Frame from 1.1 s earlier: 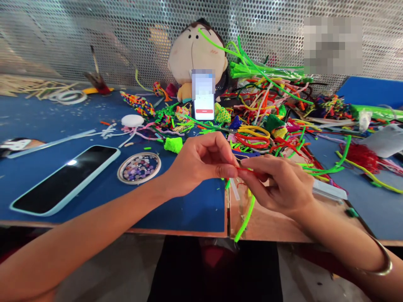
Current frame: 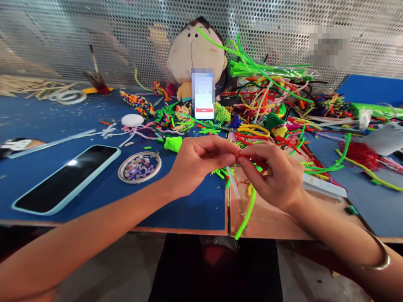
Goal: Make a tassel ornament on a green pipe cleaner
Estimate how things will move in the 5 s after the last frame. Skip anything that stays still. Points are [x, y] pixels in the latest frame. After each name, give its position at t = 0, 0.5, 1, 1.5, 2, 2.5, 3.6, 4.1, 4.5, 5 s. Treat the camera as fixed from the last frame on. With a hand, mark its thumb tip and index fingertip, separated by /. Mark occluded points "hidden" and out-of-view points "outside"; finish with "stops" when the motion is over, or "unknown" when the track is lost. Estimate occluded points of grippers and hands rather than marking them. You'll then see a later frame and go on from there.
thin red cord: [242, 155] [241, 156] [246, 146] [234, 157] [234, 159] stops
left hand: [240, 157]/[238, 152] [242, 157]/[234, 153] [245, 148]/[239, 147] [230, 159]/[231, 155] [229, 164]/[232, 161] [229, 167]/[232, 164] [231, 166]/[230, 164] [229, 164]/[229, 159] [228, 166]/[231, 162] [227, 165]/[231, 161]
right hand: [241, 159]/[239, 156] [240, 160]/[240, 154] [242, 154]/[242, 140] [233, 162]/[233, 153] [236, 162]/[233, 161] [237, 161]/[234, 167] [235, 163]/[231, 166] stops

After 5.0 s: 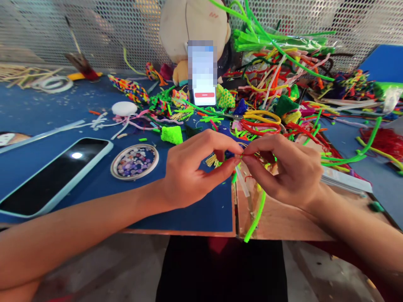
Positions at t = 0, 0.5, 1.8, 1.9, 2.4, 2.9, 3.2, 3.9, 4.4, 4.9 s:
left hand: [236, 159]/[243, 155] [238, 160]/[244, 156] [243, 156]/[242, 154] [243, 156]/[243, 156] [244, 159]/[242, 158] [244, 157]/[241, 154] [245, 161]/[241, 156] [246, 159]/[241, 157] [247, 156]/[239, 146] [248, 149]/[242, 153]
right hand: [247, 155]/[241, 159] [247, 155]/[243, 162] [248, 153]/[242, 160] [248, 153]/[242, 161] [247, 154]/[241, 162] [247, 154]/[243, 159] [249, 154]/[242, 164] [248, 154]/[240, 160] [245, 154]/[238, 154] [245, 152]/[237, 146]

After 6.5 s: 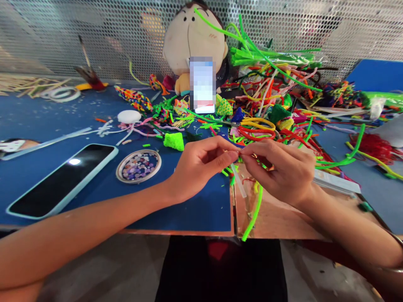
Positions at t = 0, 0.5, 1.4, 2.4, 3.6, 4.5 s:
left hand: [239, 154]/[239, 155] [247, 155]/[239, 160] [240, 155]/[238, 159] [241, 157]/[240, 160] [237, 157]/[239, 152] [235, 157]/[239, 154]

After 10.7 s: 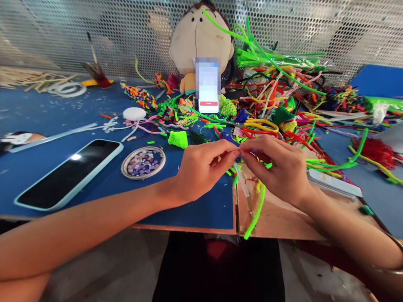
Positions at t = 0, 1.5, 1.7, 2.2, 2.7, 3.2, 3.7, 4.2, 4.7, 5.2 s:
thin red cord: [240, 149] [253, 96] [249, 103] [242, 128] [240, 135] [243, 136] [239, 141] [244, 150] [243, 150] [246, 154]
left hand: [237, 152]/[236, 158] [243, 101]/[250, 96] [242, 112]/[240, 120] [236, 131]/[232, 139] [235, 139]/[229, 147] [239, 138]/[232, 149] [236, 145]/[225, 153] [237, 159]/[233, 163] [242, 157]/[229, 162] [245, 159]/[227, 166]
right hand: [244, 153]/[238, 155] [253, 115]/[258, 113] [259, 121]/[250, 118] [247, 132]/[241, 134] [248, 136]/[240, 139] [245, 140]/[238, 138] [242, 148]/[237, 150] [249, 158]/[251, 168] [245, 157]/[247, 163] [250, 160]/[254, 170]

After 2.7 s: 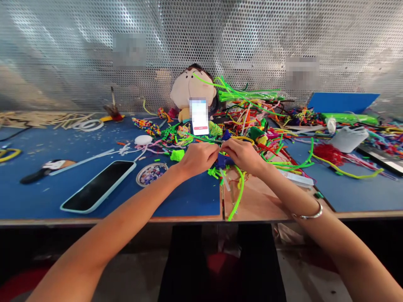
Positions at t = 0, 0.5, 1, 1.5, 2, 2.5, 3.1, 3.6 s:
thin red cord: [220, 148] [221, 148] [219, 152] [220, 156] [219, 156] [220, 158] [220, 156] [221, 149]
left hand: [217, 150]/[214, 157] [219, 150]/[216, 158] [217, 154]/[209, 160] [217, 163]/[214, 166] [219, 160]/[211, 164] [220, 162]/[210, 167] [222, 155]/[201, 159] [213, 142]/[194, 149]
right hand: [224, 148]/[221, 151] [222, 150]/[218, 150] [221, 156]/[219, 158] [224, 161]/[226, 168] [221, 160]/[223, 165] [224, 162]/[227, 168] [225, 160]/[231, 167] [233, 154]/[234, 156]

